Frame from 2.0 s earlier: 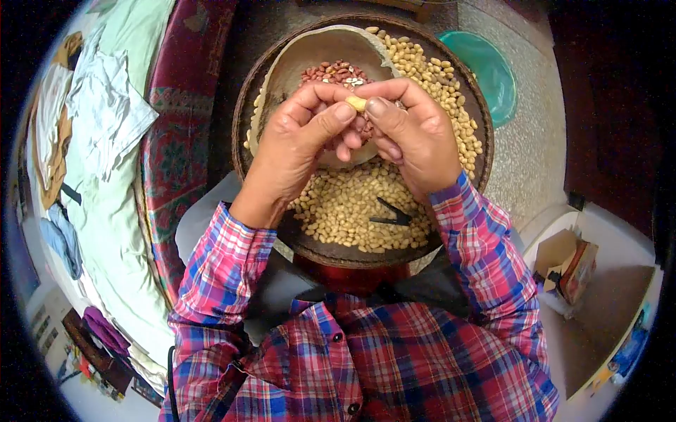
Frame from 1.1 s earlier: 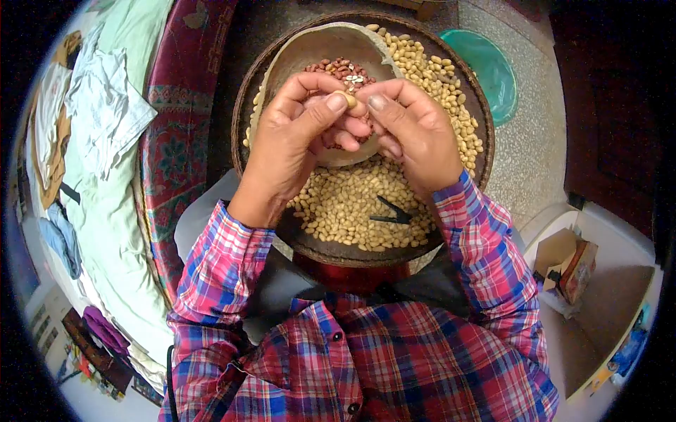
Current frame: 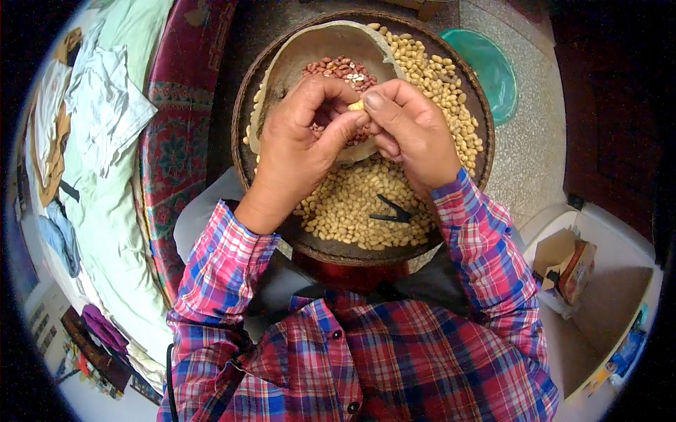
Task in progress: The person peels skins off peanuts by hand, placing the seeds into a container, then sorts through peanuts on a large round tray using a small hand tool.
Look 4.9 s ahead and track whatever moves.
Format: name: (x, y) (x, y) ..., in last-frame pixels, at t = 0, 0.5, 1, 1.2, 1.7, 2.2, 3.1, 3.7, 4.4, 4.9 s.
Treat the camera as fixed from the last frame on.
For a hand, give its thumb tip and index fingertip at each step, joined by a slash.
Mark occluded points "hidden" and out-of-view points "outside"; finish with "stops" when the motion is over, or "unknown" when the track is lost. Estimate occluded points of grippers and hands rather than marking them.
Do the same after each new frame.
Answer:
pale yellow peanut pod: (357, 105) (362, 109) (374, 109) (375, 110) (359, 105) (342, 99) (335, 99) (338, 100) (345, 108) (347, 108)
handful of broken peanut shells: hidden hidden (401, 141) (404, 141) (418, 131) (404, 133) hidden hidden (387, 115) (388, 115)
left hand: (360, 116)/(353, 102) (364, 122)/(357, 115) (372, 124)/(368, 113) (372, 126)/(368, 114) (364, 115)/(354, 99) (345, 109)/(338, 96) (338, 105)/(331, 95) (340, 107)/(334, 97) (346, 114)/(340, 103) (349, 118)/(342, 108)
right hand: (376, 96)/(368, 103) (376, 98)/(371, 108) (389, 97)/(381, 108) (391, 99)/(383, 108) (413, 93)/(406, 99) (394, 103)/(375, 93) (372, 103)/(359, 101) (365, 105)/(353, 104) (352, 116)/(351, 105) (356, 109)/(361, 107)

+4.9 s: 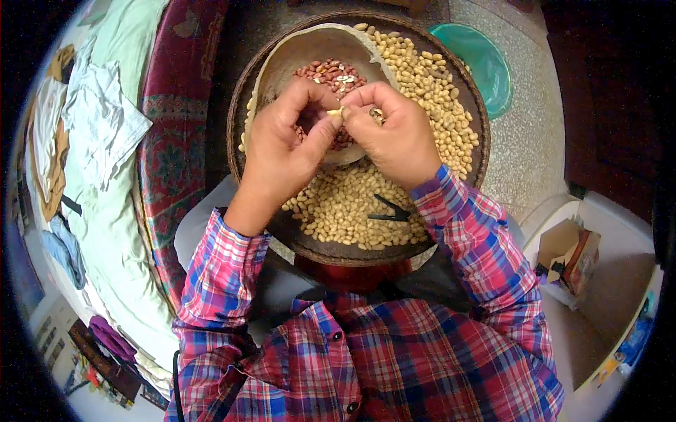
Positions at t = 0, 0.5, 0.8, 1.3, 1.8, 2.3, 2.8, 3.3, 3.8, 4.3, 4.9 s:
pale yellow peanut pod: (335, 111) (330, 107) (327, 105) (332, 104) (327, 100) (337, 104) (459, 38) hidden hidden hidden hidden
left hand: (337, 121)/(329, 111) (328, 114)/(319, 105) (329, 109)/(322, 99) (328, 109)/(323, 97) (327, 105)/(320, 97) (332, 116)/(328, 99) (328, 110)/(326, 102) (328, 119)/(323, 122) (299, 131)/(292, 125) (318, 105)/(316, 92) (331, 227)/(329, 214)
right hand: (344, 111)/(349, 109) (348, 124)/(350, 109) (353, 102)/(348, 93) (346, 107)/(345, 95) (346, 118)/(342, 99) (346, 114)/(341, 98) (462, 49)/(457, 40) (503, 55)/(507, 53) (490, 56)/(478, 47) (470, 74)/(454, 64) (472, 75)/(457, 68)

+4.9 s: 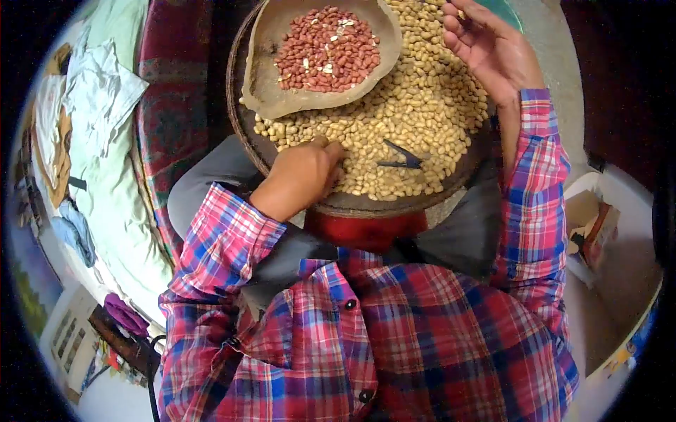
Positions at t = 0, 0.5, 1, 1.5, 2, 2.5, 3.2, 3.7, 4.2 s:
black peanut cracker tool: (404, 158) (404, 158) (404, 158) (391, 163) (403, 160) (397, 164) (395, 161) (388, 165) (381, 184)
left hand: (336, 173)/(334, 160) (291, 148)/(281, 137) (292, 148)/(288, 137) (296, 138)/(295, 122) (322, 161)/(313, 158) (277, 135)/(275, 131) (270, 143)/(270, 138) (291, 128)/(275, 125) (321, 179)/(324, 166)
right hand: (473, 5)/outside outside (492, 19)/(481, 5) (396, 173)/(401, 151) (397, 174)/(411, 162) (390, 183)/(405, 167) (387, 180)/(399, 165) (384, 184)/(393, 169) (370, 208)/(374, 183)

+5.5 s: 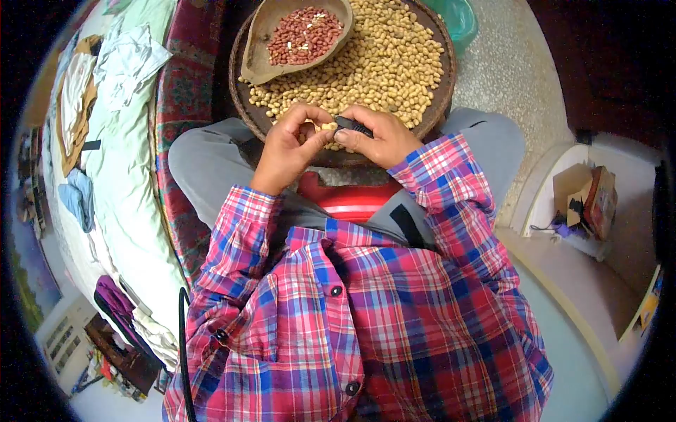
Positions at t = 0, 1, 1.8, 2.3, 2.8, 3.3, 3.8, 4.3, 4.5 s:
black peanut cracker tool: (352, 126) (345, 130) (336, 139) (337, 143) (333, 144) (361, 118) (364, 110) (394, 91) (392, 93)
left hand: (330, 133)/(326, 120) (328, 127)/(326, 126) (331, 130)/(329, 131) (328, 130)/(334, 133) (325, 127)/(334, 133) (318, 115)/(307, 112) (328, 118)/(331, 120) (315, 98)/(323, 111) (334, 104)/(330, 103)
right hand: (338, 138)/(342, 124) (335, 143)/(343, 128) (329, 150)/(343, 139) (329, 150)/(338, 139) (330, 151)/(335, 137) (349, 121)/(360, 117) (348, 115)/(355, 116) (380, 93)/(380, 96) (380, 92)/(379, 97)

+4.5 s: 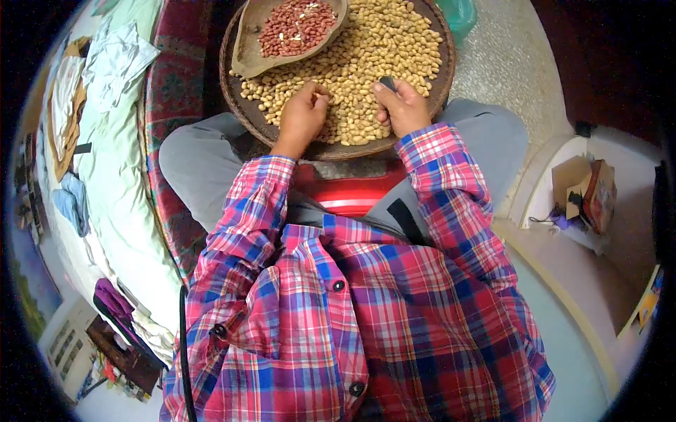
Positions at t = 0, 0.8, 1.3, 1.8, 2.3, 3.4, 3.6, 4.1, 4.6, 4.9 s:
black peanut cracker tool: (388, 83) (398, 80) (393, 81) (390, 82) (390, 84) (353, 119) (353, 118) (347, 124) (345, 125) (343, 127)
left hand: (327, 96)/(323, 94) (323, 119)/(321, 115) (341, 134)/(340, 123) (344, 136)/(340, 130) (340, 141)/(337, 131) (322, 111)/(335, 110) (322, 112)/(335, 112) (324, 110)/(328, 115) (332, 116)/(333, 119) (334, 118)/(335, 122)
right hand: (375, 83)/(374, 88) (385, 78)/(386, 91) (381, 80)/(381, 90) (378, 83)/(379, 93) (377, 84)/(377, 92) (340, 129)/(348, 117) (340, 129)/(348, 117) (337, 134)/(343, 121) (336, 135)/(352, 123) (337, 137)/(351, 129)

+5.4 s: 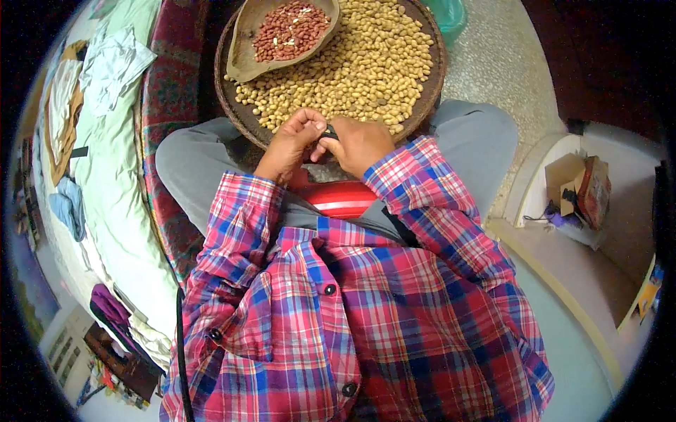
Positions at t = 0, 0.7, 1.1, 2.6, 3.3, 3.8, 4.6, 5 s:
black peanut cracker tool: (330, 132) (330, 131) (333, 130) (375, 88) (377, 89) (373, 91) (352, 116) (349, 122)
left hand: (323, 123)/(324, 124) (327, 123)/(330, 121) (326, 119)/(333, 120) (351, 137)/(341, 129) (339, 132)/(339, 131) (356, 142)/(357, 133) (333, 112)/(339, 118) (334, 118)/(336, 123)
right hand: (324, 142)/(338, 131) (329, 138)/(335, 124) (329, 138)/(335, 126) (366, 87)/(365, 98) (367, 89)/(368, 102) (362, 92)/(364, 103) (340, 124)/(349, 112) (338, 133)/(350, 118)

